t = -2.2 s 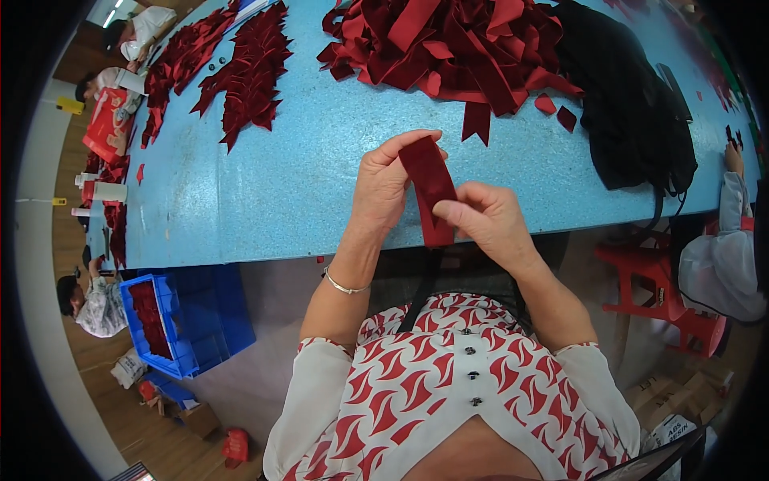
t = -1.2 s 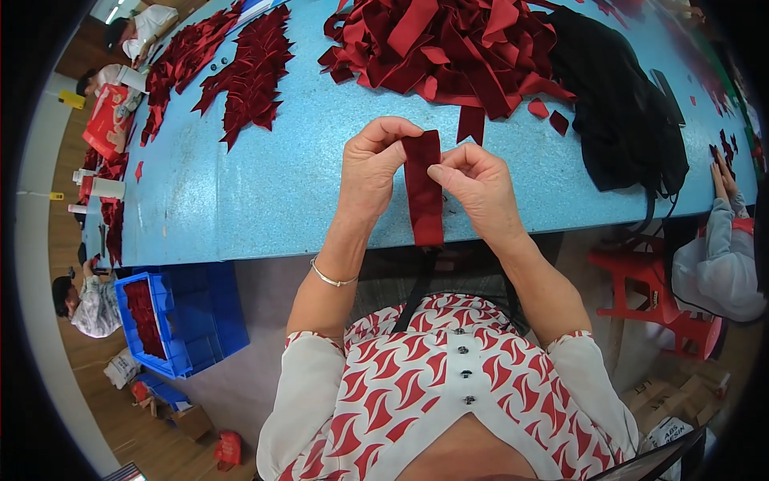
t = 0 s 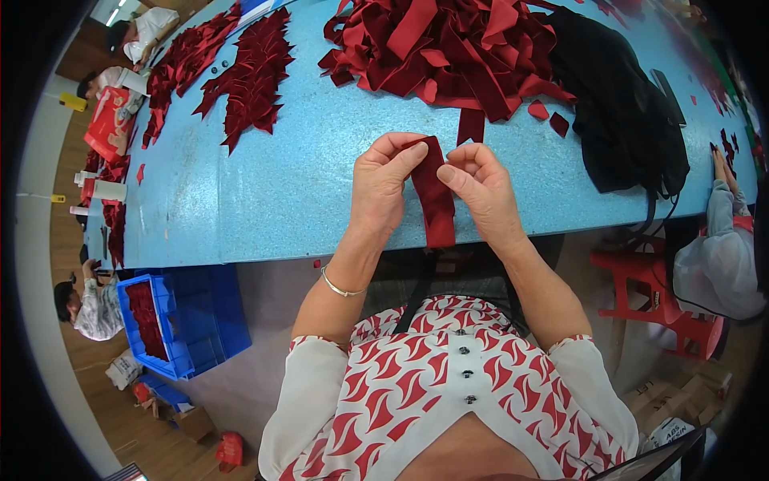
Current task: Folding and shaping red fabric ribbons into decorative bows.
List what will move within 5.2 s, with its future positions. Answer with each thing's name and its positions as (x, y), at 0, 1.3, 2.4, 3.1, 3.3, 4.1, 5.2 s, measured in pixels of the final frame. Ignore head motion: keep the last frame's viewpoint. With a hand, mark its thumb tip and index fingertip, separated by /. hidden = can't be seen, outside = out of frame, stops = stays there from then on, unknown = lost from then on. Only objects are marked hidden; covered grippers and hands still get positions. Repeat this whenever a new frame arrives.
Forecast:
dark red ribbon strip with notched ends: (433, 189) (425, 180) (432, 192) (462, 185) (457, 194) (457, 180) (417, 185)
left hand: (420, 150)/(420, 136) (399, 126)/(414, 125) (431, 149)/(438, 127) (464, 183)/(460, 159) (461, 180)/(460, 166) (468, 188)/(477, 188) (416, 154)/(423, 142)
right hand: (443, 170)/(448, 171) (442, 169)/(441, 176) (446, 151)/(444, 145) (461, 145)/(456, 143) (452, 146)/(447, 143) (445, 130)/(440, 135) (428, 191)/(426, 184)

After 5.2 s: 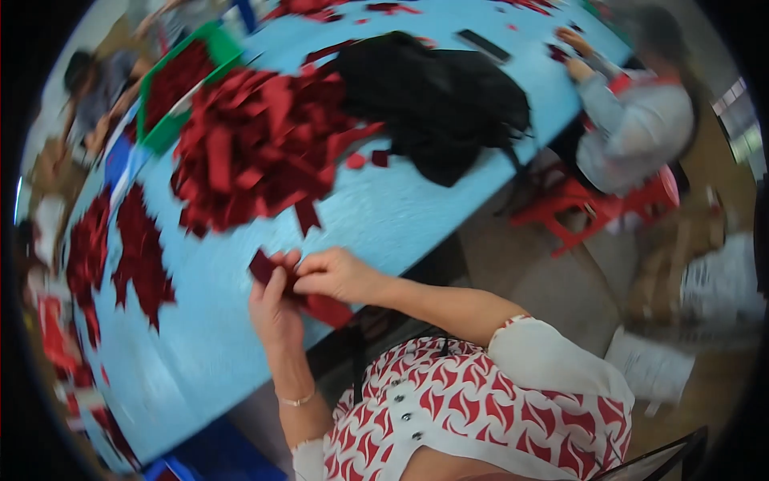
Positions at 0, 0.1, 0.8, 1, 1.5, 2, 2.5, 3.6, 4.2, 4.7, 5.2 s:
dark red ribbon strip with notched ends: (292, 290) (294, 290) (287, 291) (279, 287) (272, 269) (277, 273) (278, 276) (279, 274) (282, 273) (277, 284) (299, 282)
left hand: (274, 268)/(277, 253) (267, 267)/(273, 252) (262, 262)/(270, 251) (254, 266)/(264, 259) (238, 243)/(258, 237) (258, 256)/(281, 250) (257, 260)/(276, 255) (259, 257)/(278, 254) (262, 256)/(278, 251) (247, 258)/(260, 252) (226, 264)/(238, 257)
right hand: (303, 289)/(302, 283) (307, 288)/(303, 281) (287, 304)/(283, 305) (289, 304)/(285, 305) (275, 279)/(275, 292) (279, 283)/(279, 293) (282, 287)/(285, 296) (282, 281)/(288, 295) (283, 280)/(292, 294) (285, 293)/(293, 304) (283, 280)/(290, 295)

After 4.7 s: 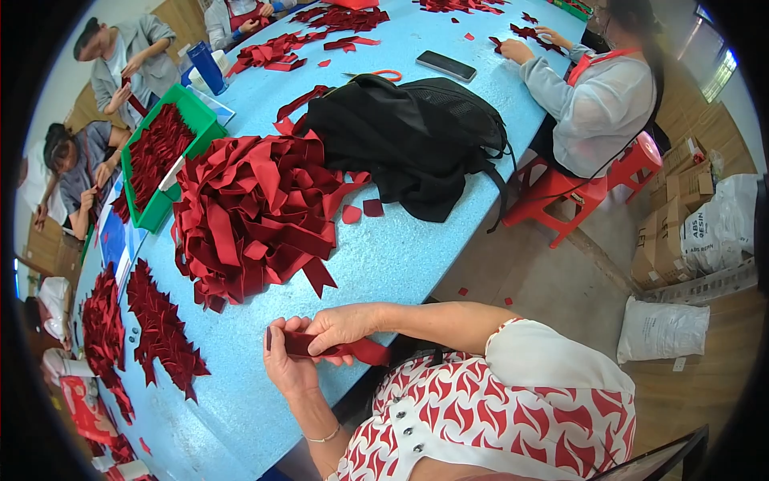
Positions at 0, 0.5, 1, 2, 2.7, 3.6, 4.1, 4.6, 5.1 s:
dark red ribbon strip with notched ends: (304, 345) (324, 340) (307, 340) (298, 338) (289, 334) (291, 337) (291, 337) (284, 334) (284, 337)
left hand: (271, 328)/(281, 320) (251, 336)/(260, 327) (278, 341)/(309, 333) (259, 326)/(262, 316) (260, 338)/(257, 328) (278, 343)/(268, 334) (275, 346)/(263, 336) stops
right hand: (314, 352)/(323, 360) (310, 342)/(318, 352) (301, 341)/(295, 348) (319, 347)/(300, 331) (299, 323)/(288, 319) (281, 325)/(274, 327) (280, 321)/(275, 323) (271, 320)/(279, 327) (271, 328)/(275, 335)

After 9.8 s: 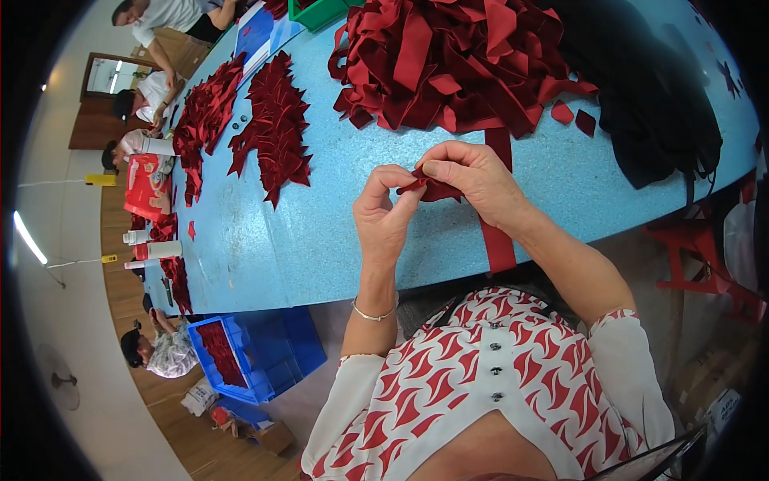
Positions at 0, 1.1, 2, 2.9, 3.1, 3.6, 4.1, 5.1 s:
left hand: (418, 191)/(411, 185) (413, 183)/(406, 175) (420, 182)/(408, 178) (418, 178)/(420, 168) (416, 178)/(416, 169) (416, 182)/(411, 172) (400, 176)/(402, 170) (406, 174)/(404, 167)
right hand: (430, 166)/(421, 168) (433, 179)/(427, 170) (437, 168)/(436, 164) (440, 185)/(437, 174) (446, 184)/(437, 175) (464, 192)/(447, 177) (470, 192)/(456, 183) (527, 166)/(507, 137)

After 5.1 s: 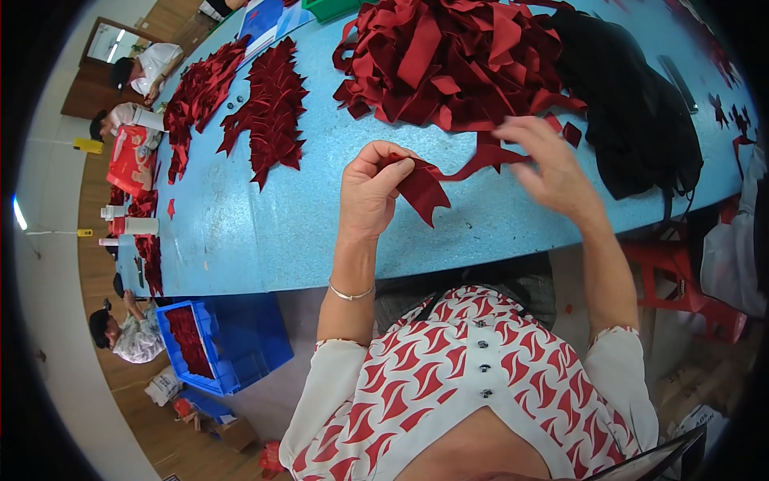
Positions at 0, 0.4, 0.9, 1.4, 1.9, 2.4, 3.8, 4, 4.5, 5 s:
dark red ribbon strip with notched ends: (427, 180) (431, 187) (430, 183) (432, 183) (427, 188) (434, 190) (440, 194) stops
left hand: (405, 161)/(403, 153) (410, 173)/(410, 164) (391, 172)/(391, 165) (399, 174)/(399, 170) (399, 181)/(396, 176) (401, 180)/(397, 173) (423, 178)/(421, 170) (424, 177)/(422, 169) (428, 180)/(426, 171) (429, 180)/(431, 168)
right hand: (520, 166)/(505, 136) (453, 183)/(443, 166) (496, 178)/(489, 168) (457, 180)/(455, 166) (460, 182)/(456, 177) (456, 166)/(451, 174) (450, 179)/(443, 174) (451, 179)/(443, 173) (448, 180)/(441, 174) (450, 180)/(449, 177)

